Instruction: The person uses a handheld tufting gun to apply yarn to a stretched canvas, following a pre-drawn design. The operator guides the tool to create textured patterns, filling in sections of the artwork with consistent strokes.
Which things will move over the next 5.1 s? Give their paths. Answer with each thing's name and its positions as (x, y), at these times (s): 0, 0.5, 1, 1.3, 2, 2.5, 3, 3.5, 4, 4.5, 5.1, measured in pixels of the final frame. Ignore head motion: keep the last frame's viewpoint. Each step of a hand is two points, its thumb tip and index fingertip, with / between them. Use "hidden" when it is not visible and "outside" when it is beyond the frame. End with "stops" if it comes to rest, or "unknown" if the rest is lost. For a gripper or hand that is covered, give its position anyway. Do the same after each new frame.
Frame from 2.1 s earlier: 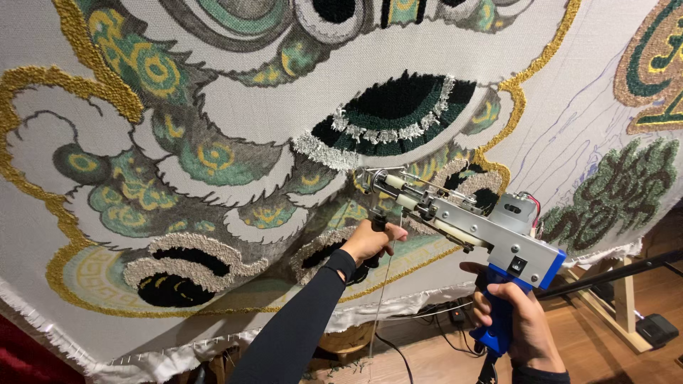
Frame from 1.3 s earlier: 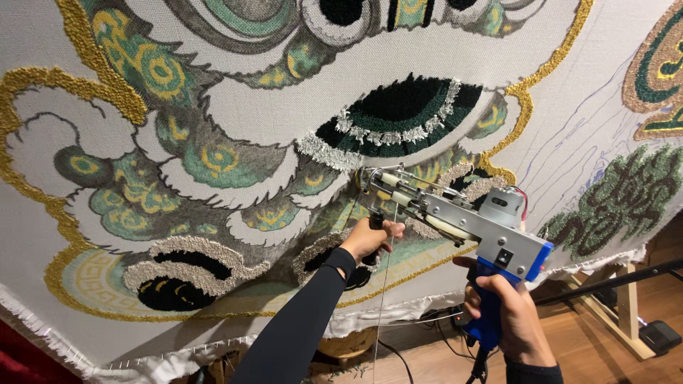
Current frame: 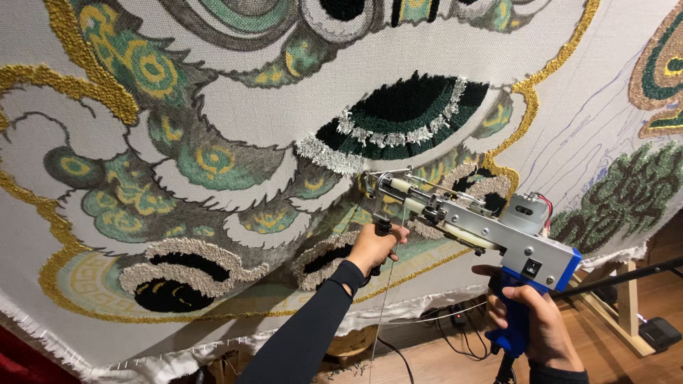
silver and blue tufting gun: (489, 231) (473, 219) (450, 215) (450, 214) (457, 210) (464, 212) (511, 231) (502, 237) (493, 234) (485, 225) (455, 213)
left hand: (404, 232)/(405, 234) (399, 216)/(398, 219) (377, 200)/(372, 213) (375, 197)/(368, 212) (380, 190)/(372, 206) (387, 197)/(381, 201) (419, 213)/(423, 217) (415, 227)/(417, 227) (409, 230)/(411, 231) (408, 224)/(407, 225) (390, 205)/(390, 202)
right hand: (509, 288)/(480, 272) (489, 273)/(476, 266) (451, 260)/(445, 260) (450, 260)/(442, 258) (455, 260)/(446, 259) (466, 263)/(460, 265) (527, 292)/(498, 272) (516, 297)/(486, 278) (506, 292)/(479, 274) (498, 284)/(476, 270) (457, 261)/(457, 263)

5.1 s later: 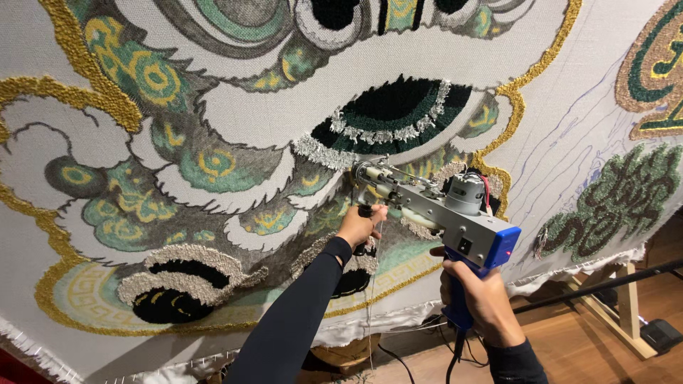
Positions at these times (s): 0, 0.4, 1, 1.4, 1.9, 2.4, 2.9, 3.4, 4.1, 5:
silver and blue tufting gun: (446, 218) (449, 214) (451, 212) (456, 219) (501, 224) (513, 240) (489, 240) (481, 237) (472, 230) (439, 222)
left hand: (384, 212)/(385, 209) (380, 204)/(380, 204) (381, 198)/(383, 196) (393, 202)/(389, 191) (409, 212)/(414, 213) (409, 225)/(414, 228) (392, 241)/(395, 246) (389, 242)/(390, 246) (392, 232)/(382, 239) (338, 217)/(333, 221)
right hand: (449, 263)/(449, 265) (446, 259)/(439, 262) (448, 258)/(443, 263) (455, 267)/(457, 274) (521, 287)/(511, 276) (527, 286)/(521, 295) (501, 283)/(497, 294) (494, 279)/(491, 290) (482, 271)/(478, 284) (428, 261)/(433, 264)

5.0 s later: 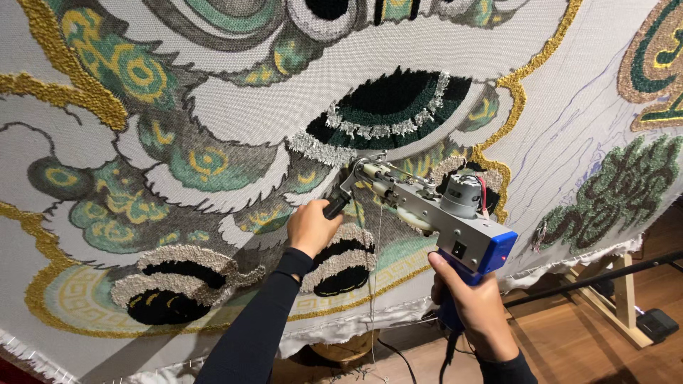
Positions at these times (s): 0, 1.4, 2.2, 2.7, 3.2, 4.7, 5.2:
silver and blue tufting gun: (444, 219) (449, 213) (487, 220) (512, 232) (492, 230) (458, 212) (462, 209)
left hand: (339, 214)/(334, 218) (340, 206)/(335, 206) (402, 222)/(407, 212) (416, 229)/(421, 225) (405, 239)/(409, 241) (382, 208)/(380, 197) (382, 204)/(381, 193)
right hand: (435, 260)/(439, 263) (436, 250)/(439, 256) (495, 266)/(488, 272) (526, 279)/(515, 291) (506, 275)/(499, 283) (458, 250)/(457, 258) (461, 247)/(460, 255)

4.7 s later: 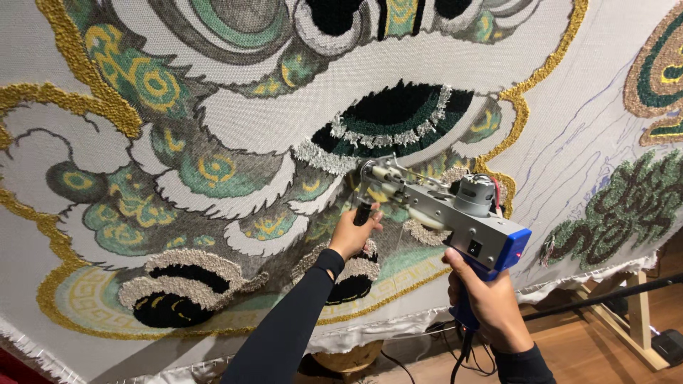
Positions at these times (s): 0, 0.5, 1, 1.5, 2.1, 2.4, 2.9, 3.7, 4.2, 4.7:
silver and blue tufting gun: (454, 219) (457, 215) (459, 217) (481, 223) (512, 237) (525, 239) (499, 239) (493, 236) (478, 226) (454, 221)
left hand: (380, 214)/(378, 204) (380, 210)/(380, 199) (383, 210)/(381, 200) (403, 221)/(398, 209) (423, 229)/(426, 224) (429, 233)/(430, 230) (412, 245)/(413, 250) (415, 245)/(412, 244) (402, 235)/(400, 234) (380, 215)/(378, 224)
right hand: (450, 256)/(450, 263) (454, 252)/(453, 260) (456, 253)/(453, 262) (487, 263)/(483, 275) (528, 283)/(516, 292) (544, 287)/(525, 298) (515, 281)/(492, 282) (508, 275)/(483, 278) (483, 263)/(471, 269) (452, 258)/(452, 264)

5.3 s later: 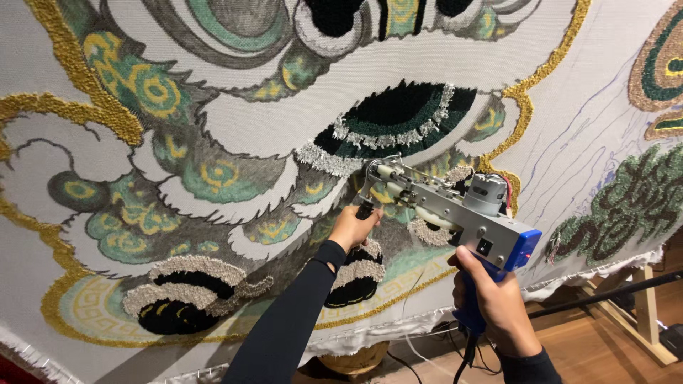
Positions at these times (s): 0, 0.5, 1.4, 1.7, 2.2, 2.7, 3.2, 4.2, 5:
silver and blue tufting gun: (462, 217) (464, 210) (512, 224) (530, 231) (504, 236) (496, 232) (490, 228) (458, 221) (463, 218)
left hand: (381, 211)/(379, 218) (383, 208)/(378, 217) (422, 220)/(424, 220) (431, 227)/(432, 220) (416, 240)/(416, 243) (411, 238)/(412, 242) (411, 235)/(408, 237) (379, 218)/(384, 211) (380, 214)/(386, 206)
right hand: (462, 252)/(456, 266) (465, 245)/(458, 261) (540, 267)/(506, 266) (567, 276)/(516, 273) (534, 270)/(496, 278) (527, 263)/(486, 273) (516, 259)/(481, 268) (463, 252)/(454, 269) (469, 248)/(454, 264)

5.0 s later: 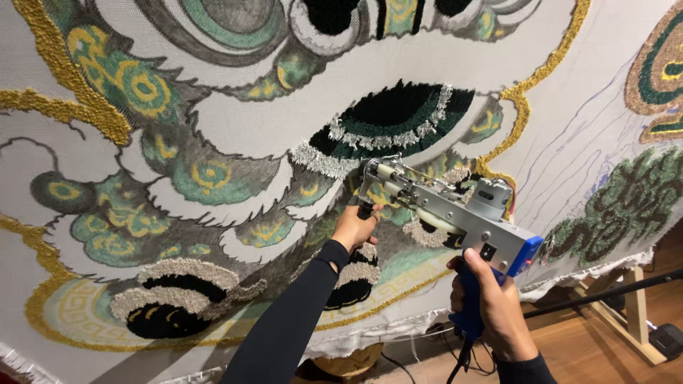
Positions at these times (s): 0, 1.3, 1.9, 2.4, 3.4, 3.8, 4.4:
silver and blue tufting gun: (462, 221) (513, 244) (506, 251) (494, 251) (453, 228) (457, 225) (462, 223)
left hand: (377, 216)/(383, 208) (423, 240)/(420, 243) (419, 242)/(422, 242) (412, 250)/(410, 251) (382, 217)/(379, 221) (381, 213)/(378, 222) (383, 207)/(379, 218)
right hand: (469, 253)/(453, 268) (541, 289)/(496, 286) (531, 290)/(489, 293) (518, 289)/(478, 294) (456, 261)/(449, 272) (461, 260)/(451, 274) (465, 257)/(453, 269)

